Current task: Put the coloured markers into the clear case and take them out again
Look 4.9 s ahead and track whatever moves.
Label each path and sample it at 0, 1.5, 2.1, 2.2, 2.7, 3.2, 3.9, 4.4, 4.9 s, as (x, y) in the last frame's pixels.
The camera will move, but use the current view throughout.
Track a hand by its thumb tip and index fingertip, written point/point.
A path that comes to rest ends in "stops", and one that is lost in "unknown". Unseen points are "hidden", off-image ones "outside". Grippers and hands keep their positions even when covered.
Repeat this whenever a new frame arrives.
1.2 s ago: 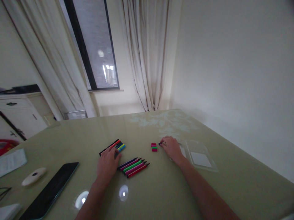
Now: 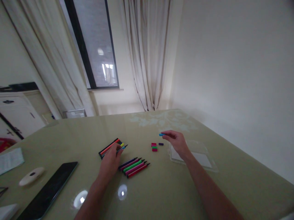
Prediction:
light blue marker: (119, 152) hidden (126, 162) stops
yellow marker: (115, 150) (142, 151) (121, 154) (122, 155) (124, 159) stops
dark blue marker: (115, 149) (115, 149) (115, 149) (115, 149) (115, 149) (118, 152) (133, 152) (122, 156) (121, 157)
light blue marker cap: (162, 135) hidden (155, 152) stops
yellow marker cap: (122, 145) (148, 148) (165, 140) (164, 143) (161, 145) stops
dark blue marker cap: hidden (120, 144) (120, 144) (120, 144) (119, 144) (124, 148) (154, 139) (162, 135) (161, 146)
left hand: (121, 149)/(121, 149) (139, 152)/(140, 155) (120, 152)/(121, 153) (122, 154)/(122, 155) (113, 151)/(111, 150) (115, 152)/(116, 152) (132, 151)/(133, 151) (123, 152)/(123, 154) (110, 150)/(109, 150)
right hand: (162, 135)/(161, 133) (145, 149)/(144, 149) (165, 141)/(164, 140) (163, 145)/(163, 143) (163, 146)/(161, 146) (161, 144)/(158, 143) (155, 140)/(152, 139) (163, 136)/(159, 133) (162, 148)/(161, 147)

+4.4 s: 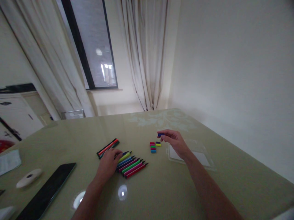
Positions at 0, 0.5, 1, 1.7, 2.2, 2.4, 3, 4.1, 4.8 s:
dark green marker: (109, 150) (111, 150) (137, 149) (120, 151) (119, 157) stops
brown marker: (108, 149) (108, 149) (108, 149) (108, 149) (107, 151) (107, 151) (137, 150) (114, 155) (115, 157)
dark blue marker cap: (160, 134) (160, 146) stops
dark green marker cap: (118, 143) (118, 144) (144, 146) (160, 136) (153, 141) stops
brown marker cap: hidden hidden (114, 145) (115, 146) (115, 146) (115, 146) (145, 147) (161, 143) (159, 149)
left hand: (121, 153)/(122, 155) (109, 151)/(108, 151) (130, 150)/(133, 150) (119, 150)/(120, 150) (114, 149)/(115, 149) (108, 151)/(107, 152) (135, 153)/(138, 152) (117, 152)/(117, 153) (106, 150)/(106, 149)
right hand: (161, 136)/(157, 133) (160, 148)/(159, 147) (147, 149)/(145, 144) (160, 136)/(158, 136) (154, 140)/(153, 142) (156, 138)/(153, 139) (145, 148)/(141, 149) (162, 144)/(159, 144) (161, 150)/(160, 150)

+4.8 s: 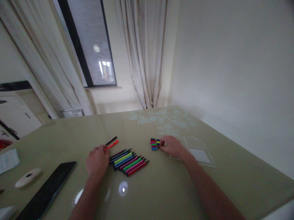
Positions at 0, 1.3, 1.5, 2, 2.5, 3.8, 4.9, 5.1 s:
orange marker: (110, 147) (133, 151) (119, 146) (116, 153) stops
black marker: (108, 144) (108, 144) (108, 144) (108, 144) (107, 148) (130, 150) (113, 151) (113, 151)
orange marker cap: (117, 142) (147, 146) (163, 132) (160, 148) stops
black marker cap: (115, 138) (115, 138) (115, 138) (115, 138) (114, 141) (158, 134) (163, 150) (162, 150)
left hand: (107, 148)/(106, 148) (136, 151)/(136, 152) (122, 145)/(123, 144) (109, 145)/(109, 143) (103, 149)/(105, 148) (132, 146)/(135, 148) (114, 148)/(115, 149) (114, 148)/(115, 149)
right hand: (162, 147)/(160, 148) (147, 144)/(146, 145) (161, 134)/(160, 132) (162, 149)/(160, 148) (162, 149)/(159, 148) (158, 135)/(157, 135) (165, 152)/(162, 150) (164, 153)/(162, 150)

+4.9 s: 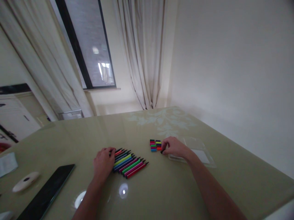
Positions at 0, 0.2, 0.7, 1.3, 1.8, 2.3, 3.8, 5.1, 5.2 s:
left hand: (113, 150)/(114, 150) (113, 149)/(114, 151) (114, 149)/(114, 150) (115, 148)/(115, 149) (117, 150)/(117, 150) stops
right hand: (165, 153)/(162, 151) (164, 154)/(161, 151) (162, 152)/(159, 150) (162, 151)/(159, 149) (147, 158)/(146, 154) (137, 171)/(132, 164) stops

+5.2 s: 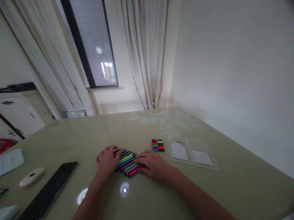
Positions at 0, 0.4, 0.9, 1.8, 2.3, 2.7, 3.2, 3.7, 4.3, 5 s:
black marker: (113, 152) (113, 152) (113, 152) (112, 152) (111, 152) (111, 152) (122, 145) (140, 150) (144, 154) (153, 171)
black marker cap: (162, 150) (162, 150) (162, 150) (161, 150) (161, 150) (161, 150) (159, 139) (153, 145) (154, 149) (162, 166)
red marker: (137, 170) (137, 170) (140, 170) (138, 164) stops
left hand: (120, 149)/(117, 149) (139, 153)/(140, 150) (148, 164)/(143, 149) (119, 147)/(119, 149) (115, 150)/(116, 151) (109, 151)/(110, 152) (122, 145)/(124, 143) (139, 151)/(142, 150) (143, 154)/(146, 152) (150, 166)/(150, 165)
right hand: (138, 171)/(133, 163) (148, 146)/(152, 148) (176, 141)/(177, 140) (161, 150)/(161, 149) (161, 151)/(159, 151) (161, 151)/(159, 151) (159, 141)/(158, 141) (154, 145)/(152, 144) (152, 151)/(152, 150) (157, 152)/(156, 151)

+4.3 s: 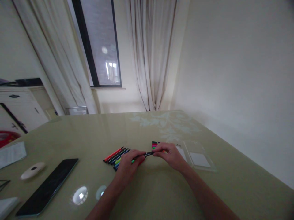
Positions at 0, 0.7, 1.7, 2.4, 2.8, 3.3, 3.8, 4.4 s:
light blue marker: (124, 160) (124, 160) (129, 166) (129, 159) (131, 160) (134, 159) (142, 157) (146, 159)
black marker: (145, 155) (152, 174) (152, 176) stops
light blue marker cap: (155, 153) (155, 153) (151, 150) (149, 153) (149, 153) (147, 157) (150, 153) (153, 153)
black marker cap: (155, 152) (162, 170) stops
left hand: (143, 155)/(146, 154) (149, 168)/(149, 167) (131, 153)/(131, 156) (127, 148)/(128, 153) (130, 146)/(130, 154) (129, 145)/(130, 153) (144, 155)/(143, 157) (149, 158)/(148, 160)
right hand: (152, 153)/(152, 152) (157, 154)/(156, 153) (152, 151)/(151, 150) (149, 153)/(150, 153) (148, 154)/(149, 152) (147, 157)/(148, 156) (150, 154)/(150, 153) (152, 152)/(152, 151)

